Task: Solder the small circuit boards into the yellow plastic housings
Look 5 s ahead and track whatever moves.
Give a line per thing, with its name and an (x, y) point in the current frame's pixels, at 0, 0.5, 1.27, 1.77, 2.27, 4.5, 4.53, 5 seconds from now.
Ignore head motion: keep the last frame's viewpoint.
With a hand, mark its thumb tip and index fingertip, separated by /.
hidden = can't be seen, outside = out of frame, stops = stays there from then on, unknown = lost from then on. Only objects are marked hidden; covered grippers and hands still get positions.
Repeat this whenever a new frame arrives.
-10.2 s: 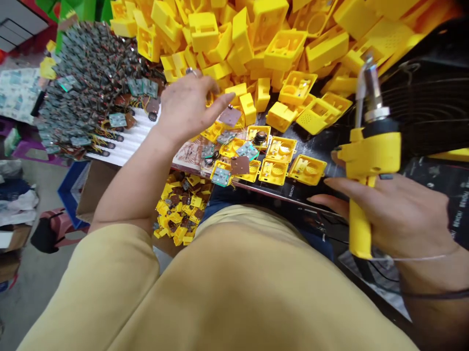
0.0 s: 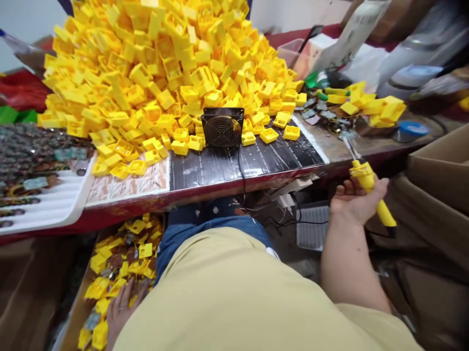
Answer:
yellow soldering gun: (364, 177) (343, 155) (314, 124) (261, 150) (214, 152) (183, 137) (182, 137) (183, 140)
yellow plastic housing: (269, 135) (269, 135) (279, 148) (194, 179) (186, 177) stops
yellow plastic housing: (292, 133) (292, 133) (298, 139) (246, 161) (203, 170) (192, 171) stops

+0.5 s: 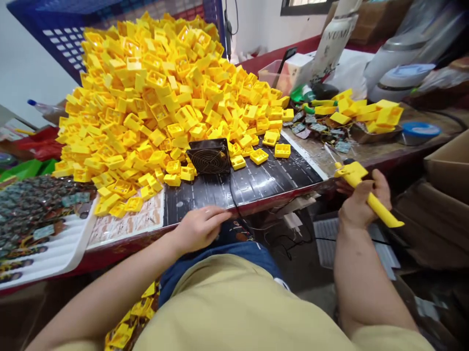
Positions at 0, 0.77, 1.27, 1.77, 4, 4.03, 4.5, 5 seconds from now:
yellow soldering gun: (341, 171) (303, 142) (247, 178) (203, 183) (174, 171) (173, 171) (174, 174) hidden
yellow plastic housing: (259, 156) (271, 169) (186, 212) (179, 211) stops
yellow plastic housing: (282, 150) (289, 158) (233, 191) (193, 203) (182, 206) stops
left hand: (218, 219)/(231, 212) (272, 178)/(267, 171) (187, 218)/(193, 206) (168, 228)/(168, 205) (144, 201)/(152, 201) (143, 201)/(152, 201) (158, 211)/(159, 199) (159, 192)/(154, 206)

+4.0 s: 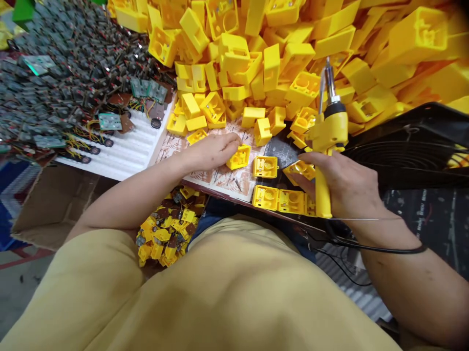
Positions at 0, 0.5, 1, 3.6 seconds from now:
yellow soldering gun: (328, 133) (320, 138) hidden (337, 152)
yellow plastic housing: (299, 172) (299, 172) hidden (282, 181)
small green circuit board: (110, 121) (110, 121) (110, 121) (222, 160)
left hand: (232, 145)/(234, 145) (245, 170)/(248, 150) (261, 144)/(232, 152) (234, 138)/(233, 145)

